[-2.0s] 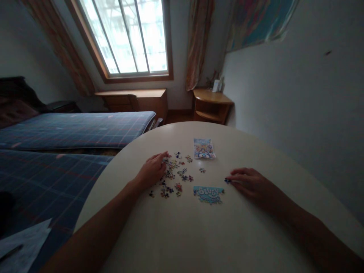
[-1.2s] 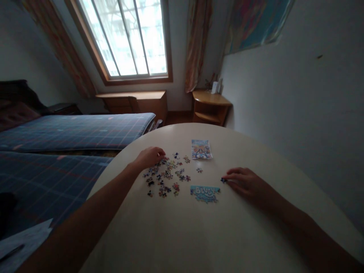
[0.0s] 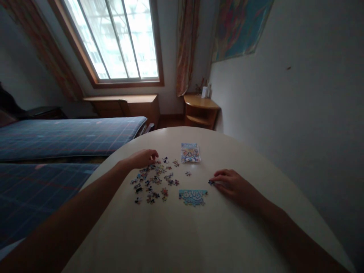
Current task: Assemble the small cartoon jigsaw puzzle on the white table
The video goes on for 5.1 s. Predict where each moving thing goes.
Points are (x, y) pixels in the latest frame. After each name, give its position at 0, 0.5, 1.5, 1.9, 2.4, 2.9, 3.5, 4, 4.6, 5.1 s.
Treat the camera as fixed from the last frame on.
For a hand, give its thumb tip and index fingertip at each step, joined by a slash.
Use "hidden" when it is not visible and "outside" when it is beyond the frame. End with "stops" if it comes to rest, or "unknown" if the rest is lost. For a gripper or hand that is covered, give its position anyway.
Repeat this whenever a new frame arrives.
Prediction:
light blue assembled puzzle section: (193, 197) (193, 197) (193, 197) (193, 197) (195, 193) (198, 190) (195, 190) (191, 192) stops
left hand: (155, 162)/(157, 159) (156, 163)/(156, 162) (140, 163)/(141, 163) (142, 164)/(143, 163) (135, 170)/(134, 171) (135, 181)/(132, 180) (139, 197)/(139, 194) (154, 199)/(155, 192) (159, 190)/(164, 190) (167, 196)/(171, 188)
right hand: (216, 184)/(210, 182) (216, 184)/(210, 181) (216, 183)/(211, 180) (215, 182)/(211, 178) (203, 206)/(192, 199) (207, 199)/(196, 195) (205, 201)/(193, 194) (203, 202)/(190, 194) stops

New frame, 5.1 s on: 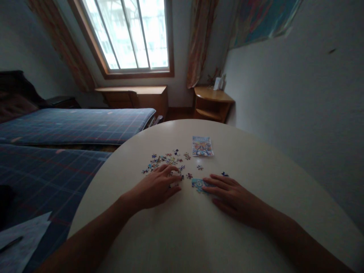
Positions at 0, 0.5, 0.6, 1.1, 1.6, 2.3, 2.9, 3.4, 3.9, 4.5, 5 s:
orange patterned jigsaw piece: (169, 155) (169, 155) (169, 155) (169, 155) (169, 155) (169, 155) (169, 155) (168, 154) (168, 155) (206, 187) (207, 199)
left hand: (179, 188)/(183, 181) (177, 178)/(178, 176) (177, 178)/(179, 176) (181, 181)/(185, 172) (181, 178)/(183, 167) (182, 176)/(184, 165) (164, 158)/(165, 155) (168, 154)/(167, 154) (166, 155)/(165, 154) (201, 188)/(204, 190) (196, 194)/(200, 190)
right hand: (215, 200)/(202, 190) (215, 201)/(201, 189) (215, 201)/(202, 187) (216, 202)/(203, 188) (215, 203)/(203, 189) (215, 203)/(203, 188) (216, 203)/(203, 188) (218, 202)/(205, 187) (218, 202)/(206, 187) (214, 198)/(209, 185) (210, 204)/(210, 200)

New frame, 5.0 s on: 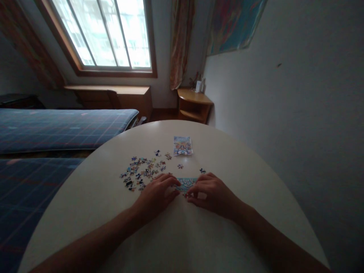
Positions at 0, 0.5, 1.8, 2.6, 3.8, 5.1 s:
left hand: (176, 192)/(180, 188) (175, 193)/(182, 189) (180, 191)/(182, 191) (181, 196)/(186, 195) (179, 196)/(186, 193) (153, 169)/(157, 168)
right hand: (188, 199)/(188, 196) (189, 198)/(188, 195) (191, 195)/(191, 196) (191, 194)/(192, 194) (195, 191)/(189, 187) (195, 191)/(187, 185)

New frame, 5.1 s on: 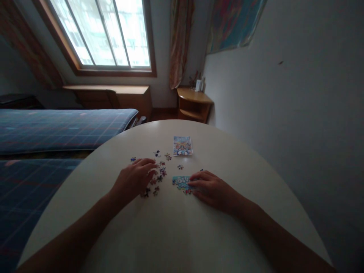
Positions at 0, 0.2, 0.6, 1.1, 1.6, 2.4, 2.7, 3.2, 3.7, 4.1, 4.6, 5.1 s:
multicolored jigsaw piece: hidden hidden (148, 164) (148, 164) (148, 164) (148, 165) (147, 165) (172, 181) (186, 192) (187, 197) stops
left hand: (153, 170)/(157, 169) (149, 169)/(151, 169) (142, 170)/(145, 167) (126, 161)/(127, 163) (137, 165)/(138, 166) (150, 166)/(151, 166) (150, 167)/(152, 164) (171, 182)/(171, 184) (183, 192)/(182, 195) (177, 192)/(182, 189) (180, 198)/(185, 197) (181, 200)/(184, 199)
right hand: (195, 193)/(187, 186) (196, 192)/(187, 186) (195, 192)/(187, 186) (195, 192)/(187, 186) (196, 192)/(187, 185) (195, 191)/(187, 185) (195, 192)/(187, 186) (191, 192)/(187, 186) (187, 199)/(187, 193) (189, 199)/(188, 194) (189, 199)/(189, 195) (189, 197)/(192, 197)

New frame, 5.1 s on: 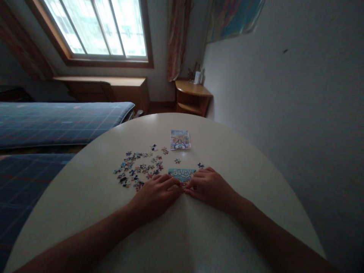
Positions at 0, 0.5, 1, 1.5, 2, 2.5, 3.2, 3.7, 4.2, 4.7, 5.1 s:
multicolored jigsaw piece: (183, 189) (183, 189) (184, 192) (184, 194) stops
left hand: (178, 194)/(182, 193) (178, 193)/(184, 191) (180, 204)/(188, 193) (180, 200)/(187, 195) (182, 199)/(189, 194) (180, 200)/(188, 193) (180, 201)/(188, 195) (180, 198)/(187, 196) (178, 197)/(186, 195) (178, 196)/(186, 194) (179, 199)/(187, 196)
right hand: (186, 191)/(189, 191) (190, 192)/(186, 193) (201, 169)/(197, 167) (202, 166)/(199, 161) stops

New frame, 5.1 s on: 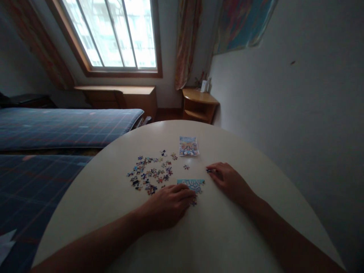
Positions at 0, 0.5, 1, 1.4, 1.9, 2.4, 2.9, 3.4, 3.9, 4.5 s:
left hand: (188, 205)/(196, 203) (159, 173)/(160, 174) (136, 172)/(137, 174) (135, 166)/(135, 167) (147, 186)/(144, 182) (152, 182)/(147, 180) (153, 181)/(146, 178) (134, 161)/(136, 160) (133, 163)/(132, 161) (127, 173)/(129, 174)

